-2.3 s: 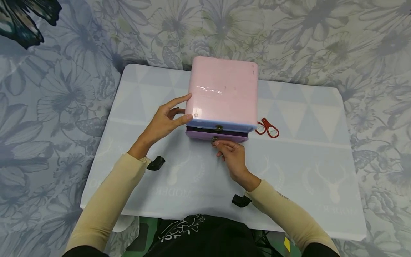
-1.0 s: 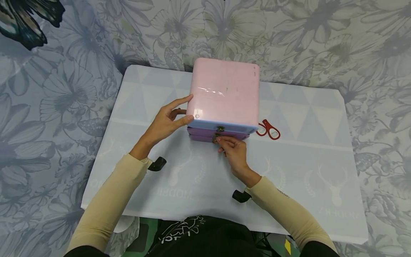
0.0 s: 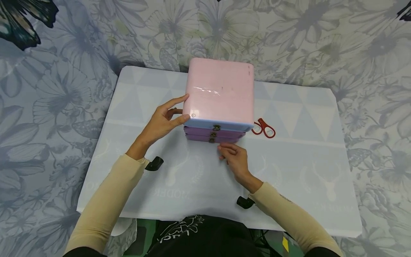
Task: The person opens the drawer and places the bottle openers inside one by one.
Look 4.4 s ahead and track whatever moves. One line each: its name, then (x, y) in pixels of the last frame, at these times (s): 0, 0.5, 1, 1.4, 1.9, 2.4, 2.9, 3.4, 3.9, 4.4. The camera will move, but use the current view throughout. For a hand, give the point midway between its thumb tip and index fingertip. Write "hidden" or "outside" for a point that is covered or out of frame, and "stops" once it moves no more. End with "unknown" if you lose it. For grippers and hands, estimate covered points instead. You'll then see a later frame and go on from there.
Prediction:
left hand: (187, 106) (187, 106) (187, 106) (187, 106) (188, 113) stops
right hand: (219, 146) (216, 145) (213, 145) (211, 144) (212, 144) (211, 144) (211, 147) (210, 154) (210, 158) (210, 159)

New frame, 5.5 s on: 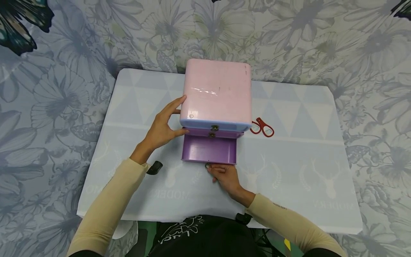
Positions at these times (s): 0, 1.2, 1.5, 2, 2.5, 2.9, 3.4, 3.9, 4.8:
red bottle opener: (265, 128) (265, 128) (265, 128) (265, 128) (266, 127) (265, 126) (266, 127) (267, 126) (262, 140)
right hand: (209, 169) (242, 165) (251, 157) (261, 141) (267, 133) (268, 131) (268, 131) (269, 131) (264, 143)

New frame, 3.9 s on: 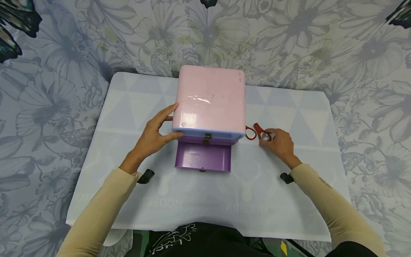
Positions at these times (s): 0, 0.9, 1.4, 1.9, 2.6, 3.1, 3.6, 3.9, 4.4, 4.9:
red bottle opener: (263, 132) (257, 147) (239, 156) (215, 158) (197, 155) (192, 155) stops
right hand: (264, 137) (259, 150) (241, 160) (218, 161) (199, 158) (193, 158) (192, 154) (199, 155) (208, 157) (221, 157)

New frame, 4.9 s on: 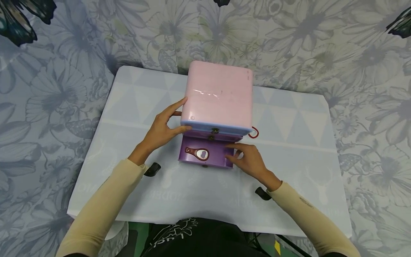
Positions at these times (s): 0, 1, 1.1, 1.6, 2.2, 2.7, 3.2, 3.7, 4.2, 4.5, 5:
red bottle opener: (253, 132) (253, 132) (253, 132) (253, 131) (253, 131) (254, 132) (257, 132) (256, 141) (248, 150) (241, 153) (228, 155)
right hand: (226, 153) (252, 138) (254, 136) (255, 132) (252, 132) (254, 133) (257, 135) (257, 144) (251, 154) (243, 157) (230, 158)

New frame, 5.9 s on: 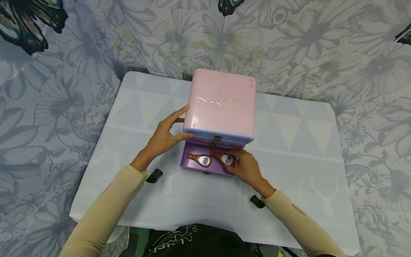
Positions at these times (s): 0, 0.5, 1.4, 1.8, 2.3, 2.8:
purple bottom drawer: (209, 160) (209, 160) (209, 160) (209, 159) (210, 155) (212, 151)
right hand: (225, 161) (224, 160) (228, 174) (232, 178) (232, 173) (233, 160)

